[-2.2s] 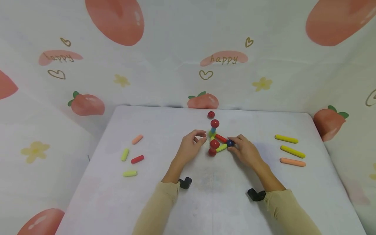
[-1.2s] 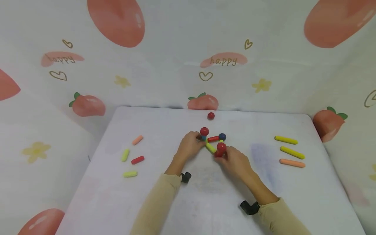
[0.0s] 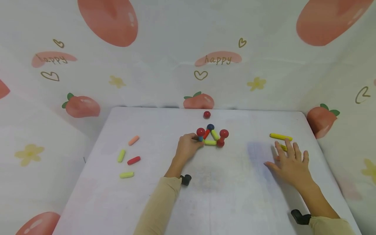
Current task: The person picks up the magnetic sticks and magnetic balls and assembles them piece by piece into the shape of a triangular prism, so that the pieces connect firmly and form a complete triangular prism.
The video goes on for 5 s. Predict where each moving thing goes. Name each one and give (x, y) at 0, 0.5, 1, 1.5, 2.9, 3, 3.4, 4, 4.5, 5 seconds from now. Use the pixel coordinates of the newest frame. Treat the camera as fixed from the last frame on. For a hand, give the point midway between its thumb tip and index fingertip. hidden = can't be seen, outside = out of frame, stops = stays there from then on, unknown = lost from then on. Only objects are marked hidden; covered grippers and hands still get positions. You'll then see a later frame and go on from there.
long peach stick: (285, 159) (283, 159) (266, 153) (221, 124) (210, 135) (210, 135) (210, 135) (211, 137) stops
right hand: (270, 153) (285, 160) (267, 153) (218, 125) (210, 138) (210, 138) (208, 136) (217, 142) stops

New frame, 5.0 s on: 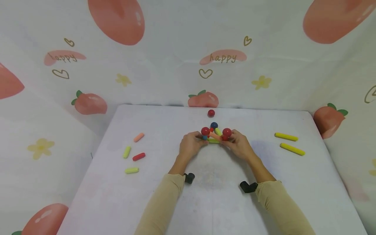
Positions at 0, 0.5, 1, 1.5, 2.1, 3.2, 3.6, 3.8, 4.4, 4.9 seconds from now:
short peach stick: (139, 137) (139, 137) (139, 137) (148, 130) (202, 123) (216, 129) (216, 130) (216, 131) (209, 132) (208, 133)
left hand: (205, 141) (176, 128) (136, 133) (147, 129) (202, 124) (216, 131) (216, 132) (210, 131) (197, 134) (205, 145)

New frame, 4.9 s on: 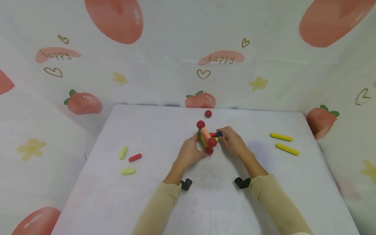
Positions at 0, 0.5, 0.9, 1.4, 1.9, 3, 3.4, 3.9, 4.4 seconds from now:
magnetic stick and ball assembly: (208, 137) (210, 138) (214, 136) (217, 135) stops
long peach stick: (208, 136) (210, 133) (212, 131) (217, 129) stops
short peach stick: (206, 133) (210, 130) (214, 126) (219, 124) stops
short red stick: (135, 157) (135, 157) (135, 157) (135, 157) hidden (199, 141) (216, 144) (217, 146) (217, 147)
left hand: (203, 145) (200, 146) (199, 138) (178, 131) (139, 149) (199, 137) (217, 143) (219, 145) (202, 133)
right hand: (217, 135) (220, 151) (221, 136) (225, 135) (225, 136) (226, 135) (225, 135) (225, 135) (221, 150)

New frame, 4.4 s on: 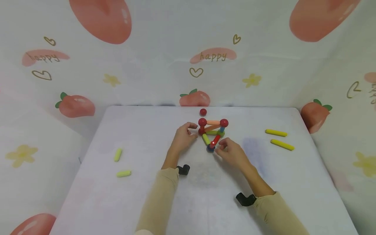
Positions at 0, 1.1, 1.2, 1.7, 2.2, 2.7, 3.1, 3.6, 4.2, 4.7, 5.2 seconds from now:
magnetic stick and ball assembly: (212, 133) (199, 131) (198, 131) (195, 130) (194, 130) (194, 130) (194, 130) (194, 130) (196, 129) (206, 127) (208, 126)
short peach stick: (213, 122) (193, 124) (192, 124) (189, 124) (188, 124) (188, 124) (188, 124) (189, 123) (189, 123) (201, 120) (202, 118)
short red stick: (212, 145) (212, 135) (210, 135) (207, 134) (206, 135) (206, 134) (206, 135) (207, 135) (207, 135) (216, 136) (218, 134)
red magnetic ball: (203, 112) (203, 112) (203, 112) (203, 112) (203, 112) (205, 116) (215, 125) (208, 128) (208, 129) (218, 130) (220, 129)
left hand: (197, 132) (189, 144) (188, 143) (186, 143) (185, 143) (185, 143) (185, 143) (185, 143) (185, 142) (194, 137) (197, 137)
right hand: (216, 148) (210, 141) (209, 141) (206, 141) (206, 118) (203, 118) (213, 125) (206, 129) (205, 137) (214, 140) (217, 139)

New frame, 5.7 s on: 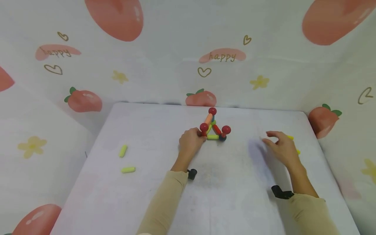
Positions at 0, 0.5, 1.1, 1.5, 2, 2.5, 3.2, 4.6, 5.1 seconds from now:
long yellow stick: (297, 151) (288, 147) (266, 130) (239, 114) (216, 119) (215, 128) (213, 127) (216, 131) (215, 131)
right hand: (264, 137) (287, 146) (262, 131) (236, 115) (213, 121) (212, 131) (212, 133) (219, 138) (219, 137)

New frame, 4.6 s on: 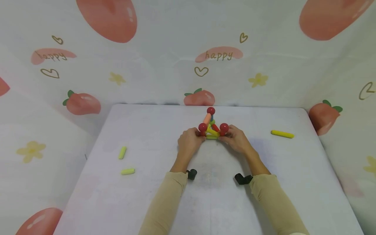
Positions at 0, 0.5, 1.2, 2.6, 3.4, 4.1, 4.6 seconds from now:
short red stick: (222, 133) (222, 133) (222, 133) (222, 133) (222, 133) (220, 138) (213, 143)
red magnetic ball: (224, 127) (224, 128) (224, 127) (224, 128) (225, 127) (223, 132) (216, 137)
long yellow stick: (213, 131) (213, 131) (213, 132) (213, 132) (212, 133) (211, 134) (207, 137)
short lime stick: (122, 152) (122, 152) hidden (205, 123) (214, 126) (212, 128) (207, 130)
left hand: (201, 137) (201, 137) (125, 138) (206, 124) (216, 128) (201, 126) (198, 134)

